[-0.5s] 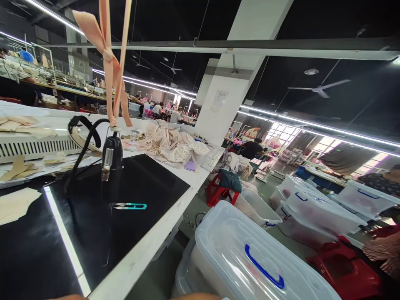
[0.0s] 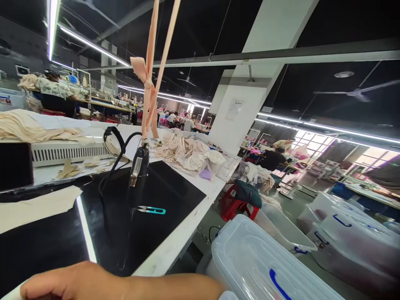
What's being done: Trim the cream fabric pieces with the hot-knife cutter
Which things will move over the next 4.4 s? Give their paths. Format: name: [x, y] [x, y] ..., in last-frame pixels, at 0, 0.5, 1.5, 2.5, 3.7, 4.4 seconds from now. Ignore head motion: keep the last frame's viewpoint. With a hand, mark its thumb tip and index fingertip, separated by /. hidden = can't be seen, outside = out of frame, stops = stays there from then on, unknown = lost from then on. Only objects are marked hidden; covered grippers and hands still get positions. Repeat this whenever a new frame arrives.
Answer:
cream fabric piece: hidden outside [10, 220] [20, 218] outside outside

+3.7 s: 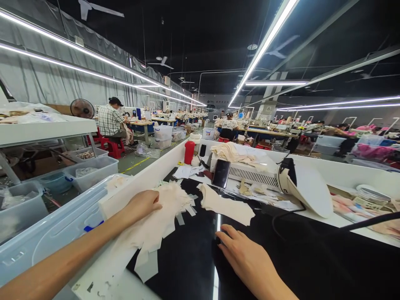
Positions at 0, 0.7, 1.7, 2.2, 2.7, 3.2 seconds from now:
cream fabric piece: [153, 218] [154, 210] [194, 279] [184, 278] [192, 251] [201, 254]
left hand: [163, 205]/[156, 204] [160, 185]/[155, 193] [208, 244]/[196, 252] [198, 231]/[190, 247] outside/[219, 295] outside
right hand: [227, 243]/[218, 237] [217, 258]/[206, 247] outside/[186, 290] outside/[177, 295] [226, 251]/[209, 247] [259, 243]/[243, 230]

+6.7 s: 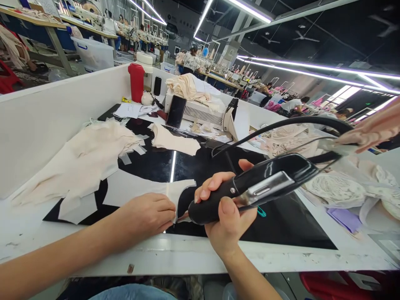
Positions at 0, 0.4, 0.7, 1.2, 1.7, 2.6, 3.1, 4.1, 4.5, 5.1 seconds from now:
black hot-knife cutter: [251, 188] [247, 188] [247, 188] [250, 187] [251, 186] [253, 183] [247, 182] [252, 184] [251, 167] [238, 165]
cream fabric piece: [149, 192] [148, 191] [147, 190] [147, 191] [146, 190] [146, 190] [146, 190] [142, 195] [138, 197] [136, 200]
left hand: [174, 220]/[176, 222] [174, 218]/[175, 222] [174, 216]/[176, 219] [173, 211]/[174, 217] [167, 215]/[177, 223] [165, 215]/[176, 225] [165, 215]/[177, 224] [163, 226]/[171, 233] [175, 219]/[182, 222] [184, 210]/[190, 202]
right hand: [222, 195]/[243, 164] [216, 194]/[239, 166] [213, 194]/[238, 167] [214, 193]/[236, 167] [215, 191]/[235, 167] [215, 186]/[237, 164] [211, 182]/[233, 162] [220, 184]/[243, 162] [232, 161]/[250, 157] [222, 162]/[240, 162]

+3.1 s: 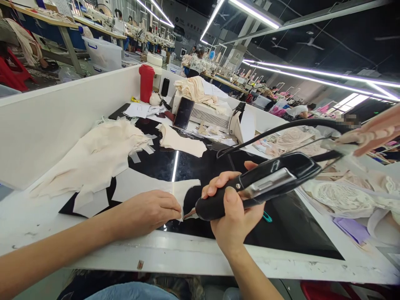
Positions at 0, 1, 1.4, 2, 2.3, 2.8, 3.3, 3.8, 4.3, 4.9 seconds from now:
black hot-knife cutter: [256, 186] [268, 187] [270, 169] [263, 165] [263, 165] [262, 165] [263, 166] [263, 166] [269, 175] [266, 176]
cream fabric piece: [155, 188] [152, 193] [149, 195] [145, 198] stops
left hand: [173, 214]/[184, 223] [172, 225]/[179, 232] [185, 218]/[191, 222] [191, 210]/[197, 203] [191, 208]/[197, 202] [190, 208]/[198, 202] [191, 208]/[199, 204] [190, 207]/[198, 202] [188, 207]/[193, 204] [183, 209]/[192, 210]
right hand: [226, 183]/[248, 165] [236, 185]/[259, 166] [244, 164]/[263, 161] [234, 164]/[252, 165] [234, 163]/[251, 165] [234, 163]/[251, 164] [236, 164]/[252, 166] [236, 164]/[252, 166] [238, 173]/[259, 169] [235, 175]/[256, 173]

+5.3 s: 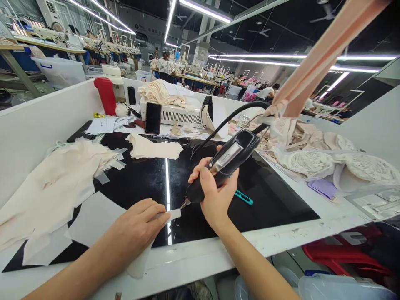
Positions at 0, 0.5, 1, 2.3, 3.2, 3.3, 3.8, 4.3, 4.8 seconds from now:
black hot-knife cutter: [223, 163] [222, 165] [212, 163] [213, 175] [218, 174] [221, 175] [229, 184] [229, 190] [222, 176]
left hand: [160, 219]/[172, 218] [153, 223]/[168, 221] [154, 223]/[166, 223] [153, 223]/[170, 220] [145, 231]/[165, 218] [136, 248]/[163, 218] [130, 243]/[159, 222] [165, 247]/[166, 224] [165, 266]/[168, 226]
right hand: [198, 168]/[215, 164] [196, 170]/[213, 167] [187, 168]/[203, 163] [188, 179]/[207, 159] [194, 178]/[212, 159] [195, 180]/[213, 160] [195, 190]/[220, 167] [194, 196]/[218, 172] [192, 180]/[213, 163]

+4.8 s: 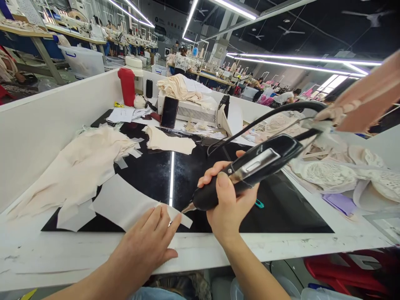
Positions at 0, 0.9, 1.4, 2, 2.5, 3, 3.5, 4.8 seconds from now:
black hot-knife cutter: [246, 171] [224, 164] [230, 177] [231, 177] [231, 177] [231, 178] [222, 169] [210, 165]
left hand: [172, 251]/[178, 216] [170, 249]/[178, 217] [164, 238]/[171, 219] [161, 243]/[168, 222] [159, 247]/[168, 223] [159, 252]/[170, 225] stops
right hand: [215, 172]/[237, 158] [196, 168]/[213, 165] [195, 178]/[222, 163] [195, 179]/[220, 169] [193, 181]/[220, 172] [194, 180]/[218, 169] [189, 173]/[212, 164] [182, 169]/[202, 162]

